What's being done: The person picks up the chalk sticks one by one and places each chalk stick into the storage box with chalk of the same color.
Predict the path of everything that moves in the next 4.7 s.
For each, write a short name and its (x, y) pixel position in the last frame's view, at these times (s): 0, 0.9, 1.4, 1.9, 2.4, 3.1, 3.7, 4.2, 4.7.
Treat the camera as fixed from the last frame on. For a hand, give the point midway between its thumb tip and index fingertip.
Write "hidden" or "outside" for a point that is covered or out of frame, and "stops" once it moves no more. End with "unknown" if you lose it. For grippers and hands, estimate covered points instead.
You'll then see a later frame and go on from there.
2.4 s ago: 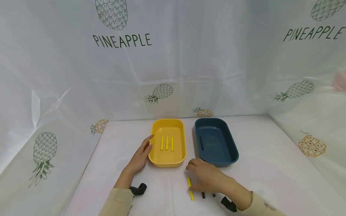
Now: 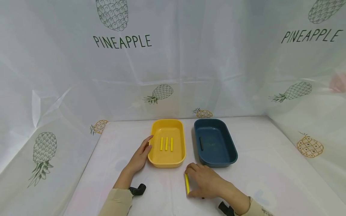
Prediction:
yellow chalk stick: (187, 184) (186, 178) (186, 175) (186, 171) (184, 163) (183, 156) (180, 151) (179, 147) (177, 145)
right hand: (187, 190) (186, 182) (186, 179) (186, 173) (184, 166) (183, 158) (181, 153) (179, 149) (177, 147)

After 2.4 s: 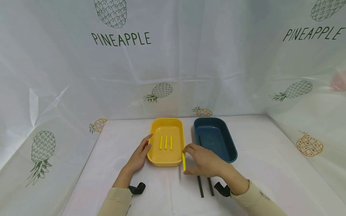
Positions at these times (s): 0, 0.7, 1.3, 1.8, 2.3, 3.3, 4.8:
yellow chalk stick: (184, 162) (182, 155) (180, 150) (178, 146) (177, 144) stops
right hand: (184, 165) (182, 157) (180, 152) (178, 148) (177, 146) stops

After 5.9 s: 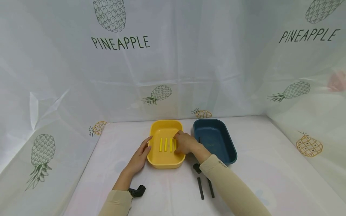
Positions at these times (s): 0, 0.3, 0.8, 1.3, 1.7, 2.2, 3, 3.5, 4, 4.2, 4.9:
right hand: (174, 147) (174, 146) (174, 144) (176, 147) (182, 149) (188, 149) (194, 149) (197, 147) (205, 143) (209, 141) (221, 137)

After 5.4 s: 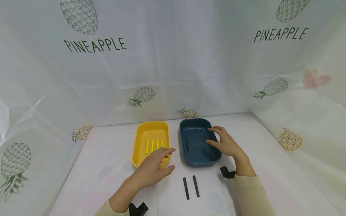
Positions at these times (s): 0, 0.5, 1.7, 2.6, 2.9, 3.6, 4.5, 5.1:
dark gray chalk stick: (186, 188) (186, 188) (186, 187) (189, 183) (190, 179) (190, 159) (189, 143) (189, 141)
left hand: (176, 161) (189, 178) (187, 190) (191, 188) (192, 183) (192, 161) (192, 145) (192, 143)

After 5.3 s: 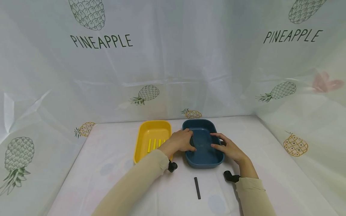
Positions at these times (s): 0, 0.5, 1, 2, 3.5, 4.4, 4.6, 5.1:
left hand: (196, 144) (196, 144) (196, 144) (196, 144) (200, 147) (200, 163) (199, 169) (198, 184)

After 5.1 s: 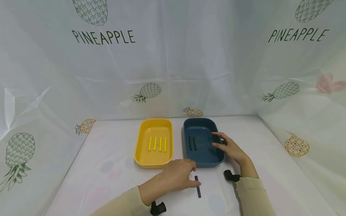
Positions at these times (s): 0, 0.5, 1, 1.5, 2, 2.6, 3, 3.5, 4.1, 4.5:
dark gray chalk stick: (198, 187) (198, 187) (198, 187) (198, 187) (197, 187) (200, 187) (201, 185) (204, 180) (204, 164) (205, 155)
left hand: (199, 182) (199, 187) (200, 191) (200, 191) (199, 191) (201, 192) (203, 192) (206, 186) (206, 167) (207, 158)

